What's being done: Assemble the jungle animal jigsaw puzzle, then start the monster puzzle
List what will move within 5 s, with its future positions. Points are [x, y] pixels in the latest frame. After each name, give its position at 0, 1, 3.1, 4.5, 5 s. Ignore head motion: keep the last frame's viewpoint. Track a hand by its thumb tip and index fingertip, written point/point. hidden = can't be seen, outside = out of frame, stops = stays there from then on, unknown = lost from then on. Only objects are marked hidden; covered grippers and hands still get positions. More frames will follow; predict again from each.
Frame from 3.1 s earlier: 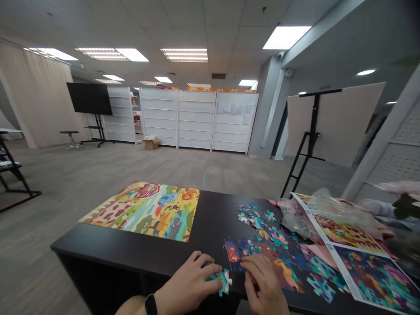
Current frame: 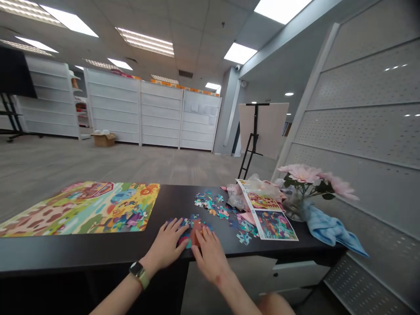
bear puzzle section: [196, 233] [192, 226] [192, 222] [190, 205] [190, 205]
navy puzzle section with red animal: [182, 240] [162, 218] [169, 201] stops
purple monster puzzle piece: hidden [177, 205] [178, 190] stops
orange and teal puzzle piece: hidden hidden [199, 199] [199, 199] [184, 205]
teal and white puzzle piece: hidden hidden [207, 202] [204, 190] [194, 196]
left hand: [187, 239]/[191, 227] [173, 230]/[180, 214] [168, 219]/[175, 212] [185, 201]/[188, 197] [183, 199]/[185, 199]
right hand: [194, 246]/[195, 230] [200, 233]/[196, 223] [205, 232]/[202, 228] [202, 195]/[202, 196] [198, 201]/[193, 197]

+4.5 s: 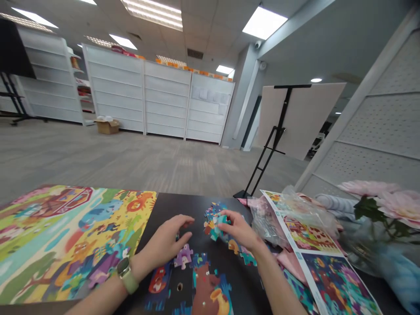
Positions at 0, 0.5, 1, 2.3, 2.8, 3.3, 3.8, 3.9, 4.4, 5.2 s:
bear puzzle section: [209, 290] [209, 290] [209, 290] [209, 290] outside [202, 302] [197, 275] [199, 278] [193, 276] [193, 276]
orange and teal puzzle piece: [211, 229] [188, 236] [182, 233] [221, 274] outside outside [208, 313] outside stops
teal and white puzzle piece: [222, 222] [206, 232] [206, 236] stops
orange and navy puzzle piece: [234, 247] [234, 247] [234, 247] [234, 247] [234, 247] [234, 247] [234, 247] [234, 247] [232, 242] [208, 231]
left hand: [190, 235]/[195, 225] [187, 229]/[190, 227] [181, 231]/[187, 214] [198, 276]/[209, 253] outside outside/[214, 314] [188, 291]/[208, 277] [190, 290]/[209, 268] [187, 251]/[201, 243] [183, 265]/[199, 248]
right hand: [217, 224]/[216, 223] [210, 232]/[202, 223] [220, 219]/[211, 209] [219, 278]/[219, 266] outside outside outside/[216, 296] [241, 297]/[235, 275] [236, 250]/[229, 235] [211, 230]/[214, 236]

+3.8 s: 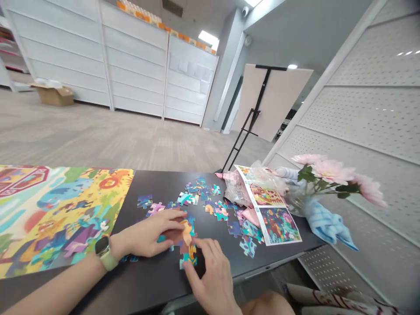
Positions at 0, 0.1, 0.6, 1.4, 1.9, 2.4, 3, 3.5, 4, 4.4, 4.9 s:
purple monster puzzle piece: [156, 209] [156, 209] [156, 209] [156, 209] [156, 209] [147, 200] [170, 206] [163, 213] [150, 229] [148, 223] [148, 224]
orange and navy puzzle piece: [210, 209] [210, 209] [209, 206] [188, 200] [206, 185] [193, 192] [177, 203] stops
puzzle picture sheet: [270, 207] [270, 207] [270, 207] [270, 207] [270, 207] [270, 207] [270, 207] [270, 207] [288, 208] [281, 208] [281, 208]
left hand: [170, 244]/[188, 231] [172, 243]/[189, 225] [169, 216]/[181, 208] [165, 227]/[180, 213] [148, 222]/[164, 197] [155, 202]/[164, 196] [164, 204]/[167, 202] [165, 207]/[168, 209] [164, 209]/[167, 212] [165, 209]/[168, 213] [164, 206]/[165, 202]
right hand: [194, 260]/[194, 243] [214, 240]/[210, 228] [212, 212]/[206, 202] [191, 198]/[193, 203] [205, 184]/[207, 190] [194, 190]/[194, 191] [215, 186]/[207, 182] [236, 193]/[237, 191] [244, 199]/[243, 195] [237, 252]/[238, 232] [239, 220]/[235, 213]

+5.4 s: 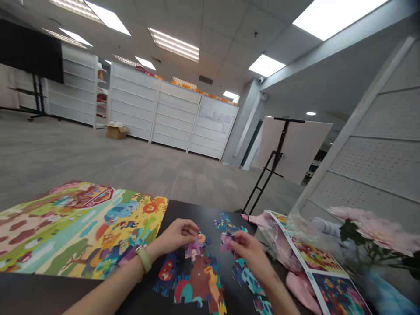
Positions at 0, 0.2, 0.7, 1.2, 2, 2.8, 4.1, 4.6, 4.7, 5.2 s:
purple monster puzzle piece: [194, 249] [190, 245] [194, 231] stops
purple monster puzzle piece: [227, 242] [198, 240] [204, 232] [206, 232] [206, 231] [205, 231] [205, 233] stops
pink and teal puzzle piece: [246, 258] [246, 258] [246, 258] [246, 258] [246, 258] [246, 258] [246, 258] [246, 258] [246, 258] [238, 249]
left hand: [198, 243]/[198, 234] [196, 238]/[195, 230] [200, 238]/[198, 224] [201, 237]/[197, 225] [201, 237]/[197, 225] [201, 237]/[196, 225] [198, 236]/[191, 227] [197, 233]/[192, 225] [198, 234]/[193, 226] [199, 235]/[196, 226]
right hand: [230, 243]/[231, 245] [197, 235]/[202, 237] [205, 227]/[208, 228] [206, 227]/[209, 228] [206, 226]/[209, 227] [207, 227]/[208, 227] [201, 231]/[203, 230] [248, 230]/[243, 228] [244, 247]/[245, 244] [234, 247]/[232, 242]

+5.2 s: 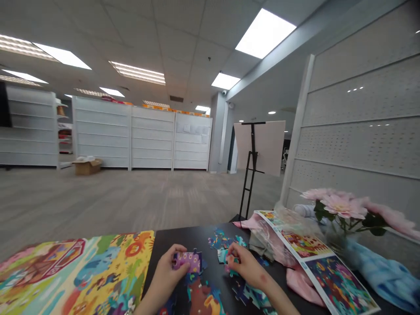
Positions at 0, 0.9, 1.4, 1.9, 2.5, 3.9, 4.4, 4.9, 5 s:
purple monster puzzle piece: [181, 260] [170, 251] [176, 258] [176, 257] [179, 256] [181, 258] [181, 257] [196, 259] [215, 265]
purple monster puzzle piece: [194, 262] [181, 244] [187, 252] [188, 252] [191, 251] [190, 252] [190, 251] [204, 255] [224, 263]
pink and teal puzzle piece: [232, 263] [184, 273] [179, 276] [181, 276] [183, 275] [182, 279] [182, 278] [199, 279] [220, 288]
left hand: [190, 263]/[186, 253] [178, 247]/[171, 244] [184, 257]/[178, 252] [184, 258]/[179, 252] [186, 257]/[180, 248] [190, 261]/[185, 257] [189, 263]/[182, 255] [205, 265]/[202, 259] [223, 272]/[220, 266]
right hand: [229, 263]/[227, 258] [181, 275]/[184, 259] [175, 277]/[181, 261] [176, 278]/[181, 263] [177, 277]/[182, 264] [176, 283]/[182, 260] [175, 275]/[184, 259] [249, 310]/[235, 285] [254, 298]/[241, 278]

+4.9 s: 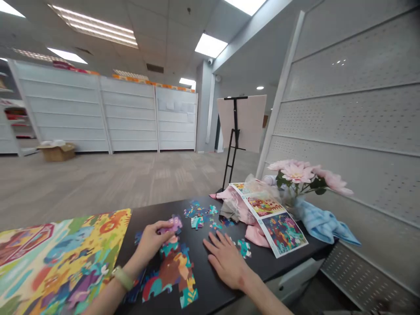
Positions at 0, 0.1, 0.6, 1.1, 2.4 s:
bear puzzle section: [173, 271] [173, 271] [173, 271] [176, 269] [161, 276]
purple monster puzzle piece: [167, 227] [186, 230] [208, 240] [201, 245] [196, 251]
purple monster puzzle piece: [176, 224] [194, 228] [213, 238] [208, 243] [209, 246]
orange and teal puzzle piece: [189, 294] [189, 294] [189, 294] [189, 292] [176, 302]
pink and teal puzzle piece: [169, 242] [189, 247] [209, 257] [205, 259] [200, 266]
left hand: [176, 232]/[175, 227] [192, 235]/[191, 231] [207, 249]/[212, 231] [188, 275]/[188, 255] [156, 314]/[167, 308]
right hand: [211, 258]/[203, 243] [217, 250]/[209, 237] [230, 249]/[216, 241] [209, 264]/[201, 241] [214, 251]/[206, 244]

